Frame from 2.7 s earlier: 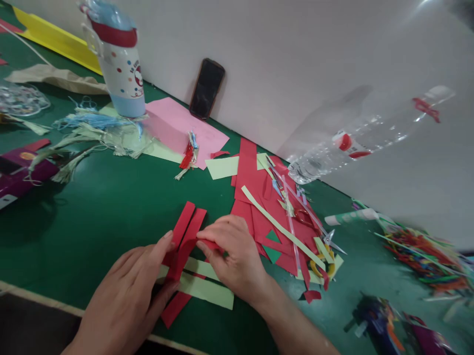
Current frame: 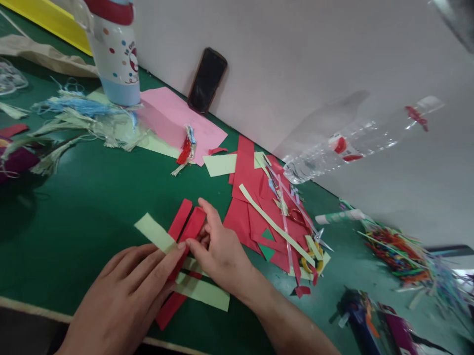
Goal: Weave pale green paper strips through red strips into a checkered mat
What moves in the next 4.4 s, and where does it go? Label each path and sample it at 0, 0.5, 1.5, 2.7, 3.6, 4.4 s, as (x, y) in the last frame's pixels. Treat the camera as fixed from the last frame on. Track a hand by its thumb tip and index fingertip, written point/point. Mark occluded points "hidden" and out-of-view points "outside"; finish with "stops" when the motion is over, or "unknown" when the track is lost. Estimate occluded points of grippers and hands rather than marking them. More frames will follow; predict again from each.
folded red paper strip: (193, 275) (193, 275) (193, 275) (201, 258) (197, 255) (198, 251)
pale green paper strip: (172, 247) (194, 265) (185, 262) (194, 265) stops
left hand: (168, 278)/(181, 248) (168, 276)/(173, 242) (164, 289)/(174, 264) (159, 294)/(180, 281) (160, 289)/(179, 279) (159, 286)/(179, 281)
right hand: (190, 241)/(198, 200) (221, 221)/(214, 202) (193, 282)/(190, 273) (226, 247)/(214, 238) (196, 293)/(197, 281) (208, 272)/(200, 266)

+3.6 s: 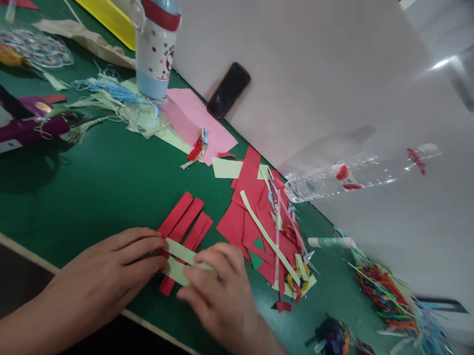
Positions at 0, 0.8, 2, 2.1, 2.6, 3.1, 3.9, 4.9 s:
left hand: (151, 268)/(170, 264) (151, 264)/(170, 265) (138, 277)/(162, 274) (138, 275)/(163, 271) (161, 303)/(170, 278) (146, 292)/(170, 274) (165, 282)/(186, 259) (161, 260)/(178, 256)
right hand: (184, 279)/(187, 268) (198, 262)/(192, 255) (196, 243)/(192, 236) (197, 241)/(192, 234) (206, 237)/(198, 228) (196, 238)/(192, 232) (202, 265)/(213, 251) (211, 265)/(213, 271)

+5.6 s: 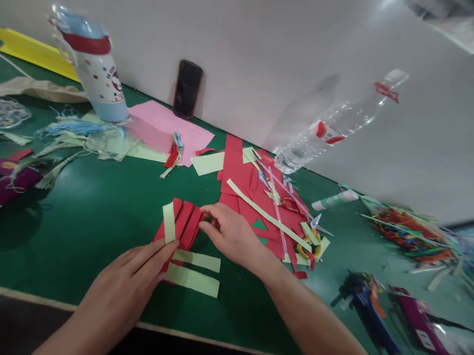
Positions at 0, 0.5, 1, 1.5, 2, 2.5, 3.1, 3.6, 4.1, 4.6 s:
folded red paper strip: (189, 235) (188, 238) (188, 237) (189, 236) (189, 236) (189, 240) (187, 244) (185, 252) (183, 258) (182, 264)
pale green paper strip: (181, 254) (180, 255) (181, 255) (186, 258) (179, 235) (175, 232) (175, 230) (171, 228) (173, 235) (192, 255)
left hand: (163, 269)/(178, 246) (164, 268)/(176, 242) (163, 266)/(178, 241) (162, 267)/(181, 248) (149, 271)/(182, 254) (147, 272)/(181, 253) (155, 271)/(180, 249) (158, 267)/(177, 245) (159, 272)/(175, 257) (164, 272)/(170, 270)
right hand: (201, 220)/(199, 213) (196, 222)/(196, 219) (202, 237)/(202, 219) (206, 265)/(205, 267) (187, 224)/(187, 213) (195, 221)/(197, 209) (200, 250)/(200, 251) (198, 293)/(193, 303) (194, 302)/(190, 310) (191, 313)/(184, 314)

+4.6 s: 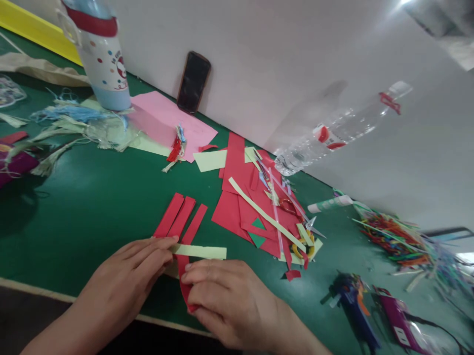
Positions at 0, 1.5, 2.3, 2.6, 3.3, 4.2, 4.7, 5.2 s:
folded red paper strip: (183, 259) (185, 242) (188, 235) (190, 234) (191, 233) (188, 234) (176, 257) (182, 239)
pale green paper strip: (193, 250) (187, 232) (189, 252) (189, 252) (189, 252) (187, 251) (191, 255) (191, 255)
left hand: (165, 266)/(171, 265) (159, 264)/(182, 247) (161, 262)/(178, 235) (160, 260)/(173, 229) (149, 268)/(182, 256) (156, 266)/(181, 243) (154, 264)/(174, 236) (152, 263)/(177, 235)
right hand: (193, 307)/(187, 308) (194, 254)/(189, 253) (196, 221)/(194, 207) (197, 220)/(195, 206) (196, 230)/(197, 209) (197, 269)/(191, 279) (193, 306)/(178, 310) (192, 243)/(191, 246)

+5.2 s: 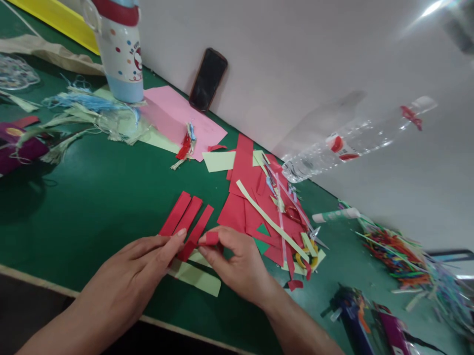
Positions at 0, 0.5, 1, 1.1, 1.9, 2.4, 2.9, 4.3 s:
left hand: (156, 263)/(184, 236) (143, 271)/(190, 255) (142, 271)/(186, 266) (143, 271)/(185, 266) (141, 270)/(187, 264) (149, 273)/(183, 264) (153, 289)/(177, 280) (171, 229)/(199, 230)
right hand: (200, 246)/(198, 249) (208, 219)/(207, 220) (199, 241)/(195, 234) (196, 242)/(193, 234) (203, 299)/(199, 270) (209, 292)/(205, 271) (194, 294)/(189, 270) (197, 301)/(193, 287)

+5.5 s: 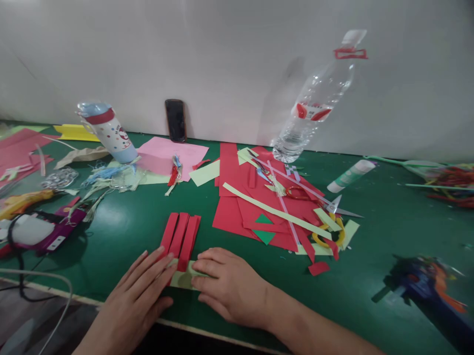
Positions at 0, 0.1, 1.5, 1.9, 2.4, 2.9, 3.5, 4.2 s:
left hand: (171, 295)/(180, 266) (164, 308)/(176, 282) (174, 312)/(182, 287) (175, 319)/(180, 292) (207, 325)/(199, 287) (211, 298)/(217, 275) (224, 294)/(225, 269) (183, 302)/(197, 283)
right hand: (197, 298)/(192, 284) (197, 299)/(191, 284) (196, 293)/(187, 280) (201, 290)/(186, 281) (202, 262)/(181, 254) (162, 244)/(154, 232) (157, 253)/(146, 237) (154, 248)/(144, 231)

